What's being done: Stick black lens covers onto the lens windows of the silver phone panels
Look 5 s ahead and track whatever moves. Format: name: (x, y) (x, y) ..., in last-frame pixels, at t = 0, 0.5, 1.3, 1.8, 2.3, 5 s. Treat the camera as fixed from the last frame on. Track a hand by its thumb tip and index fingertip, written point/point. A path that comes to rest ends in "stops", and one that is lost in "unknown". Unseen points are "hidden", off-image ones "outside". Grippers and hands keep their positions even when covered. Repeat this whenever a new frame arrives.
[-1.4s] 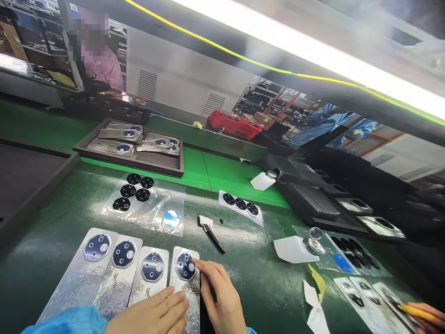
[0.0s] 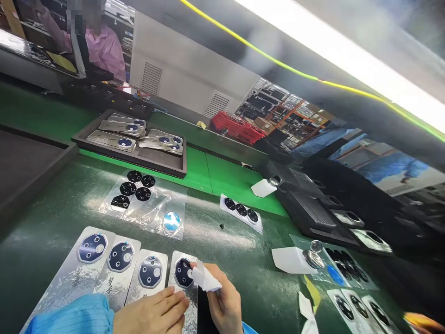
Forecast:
black tweezers: (192, 270) (192, 268) (156, 273) (150, 270) (144, 268) (87, 248)
small white wiping cloth: (206, 277) (208, 294) (172, 310) (159, 308) (147, 306) (82, 281)
left hand: outside/(185, 319) outside/(184, 322) (174, 333)/(179, 314) (157, 327)/(162, 316) (157, 328)/(160, 315) (111, 310)/(119, 301)
right hand: (209, 279)/(198, 267) (210, 295)/(196, 280) (181, 310)/(166, 294) unknown

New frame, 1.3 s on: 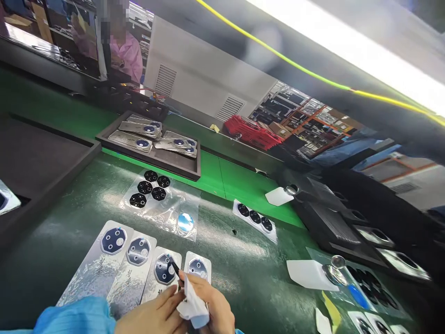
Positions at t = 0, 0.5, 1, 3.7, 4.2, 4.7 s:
black tweezers: (175, 268) (169, 265) (163, 262) (113, 238) (108, 235) (162, 288)
small white wiping cloth: (193, 304) (180, 301) (168, 298) (110, 267) (102, 265) (175, 259)
left hand: (190, 328)/(194, 311) (173, 320)/(177, 311) (173, 321)/(176, 310) (129, 299)/(136, 291) unknown

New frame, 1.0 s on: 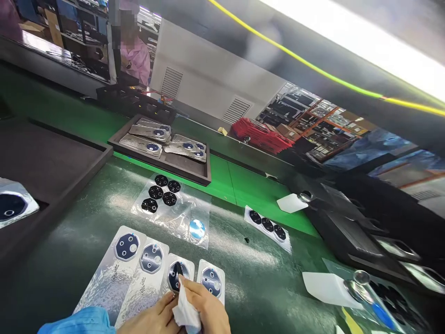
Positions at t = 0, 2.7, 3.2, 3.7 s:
black tweezers: (179, 272) (129, 245) (125, 242) (182, 301)
small white wiping cloth: (186, 311) (128, 276) (120, 274) (196, 271)
left hand: (189, 333)/(191, 321) (143, 307)/(150, 299) unknown
right hand: (189, 296)/(180, 277) (135, 271)/(125, 255) (133, 267)/(123, 254) (189, 272)/(182, 270)

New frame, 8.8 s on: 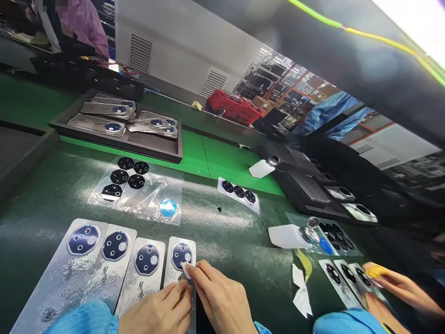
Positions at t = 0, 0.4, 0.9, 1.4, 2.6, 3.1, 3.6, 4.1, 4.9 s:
small white wiping cloth: (186, 269) (186, 269) (186, 271) (189, 266) (183, 258) (182, 258) (175, 264) (148, 273) (146, 275)
left hand: (190, 316)/(190, 305) (191, 317)/(192, 303) (190, 317)/(192, 304) (190, 316)/(191, 305) (192, 314)/(190, 305) (192, 316)/(189, 307) (190, 320)/(191, 307) (144, 323)/(149, 307) (141, 320)/(149, 310)
right hand: (196, 276)/(188, 268) (196, 277)/(187, 267) (195, 277)/(187, 268) (198, 270)/(189, 268) (192, 262)/(182, 261) (193, 261)/(182, 261) (186, 267)/(177, 266) (154, 277)/(152, 273) (151, 282)/(150, 272)

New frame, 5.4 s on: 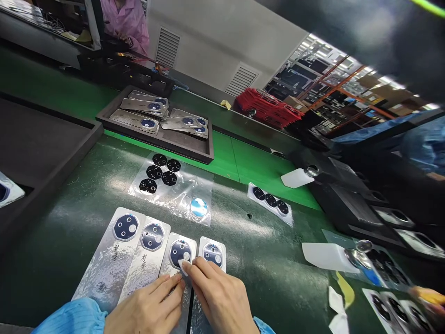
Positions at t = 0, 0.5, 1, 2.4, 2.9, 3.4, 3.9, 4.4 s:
small white wiping cloth: (184, 266) (182, 258) (180, 256) (156, 250) (153, 250) (150, 248) (148, 240) (147, 238)
left hand: (182, 309)/(184, 300) (179, 306)/(184, 301) (180, 307)/(182, 303) (166, 300)/(173, 288) (151, 290)/(158, 274) stops
right hand: (193, 276)/(185, 266) (190, 264)/(183, 261) (185, 264)/(180, 259) (164, 254)/(162, 256) (154, 251)/(155, 254) (152, 256)/(154, 252) (150, 243)/(153, 244) (148, 242)/(151, 245)

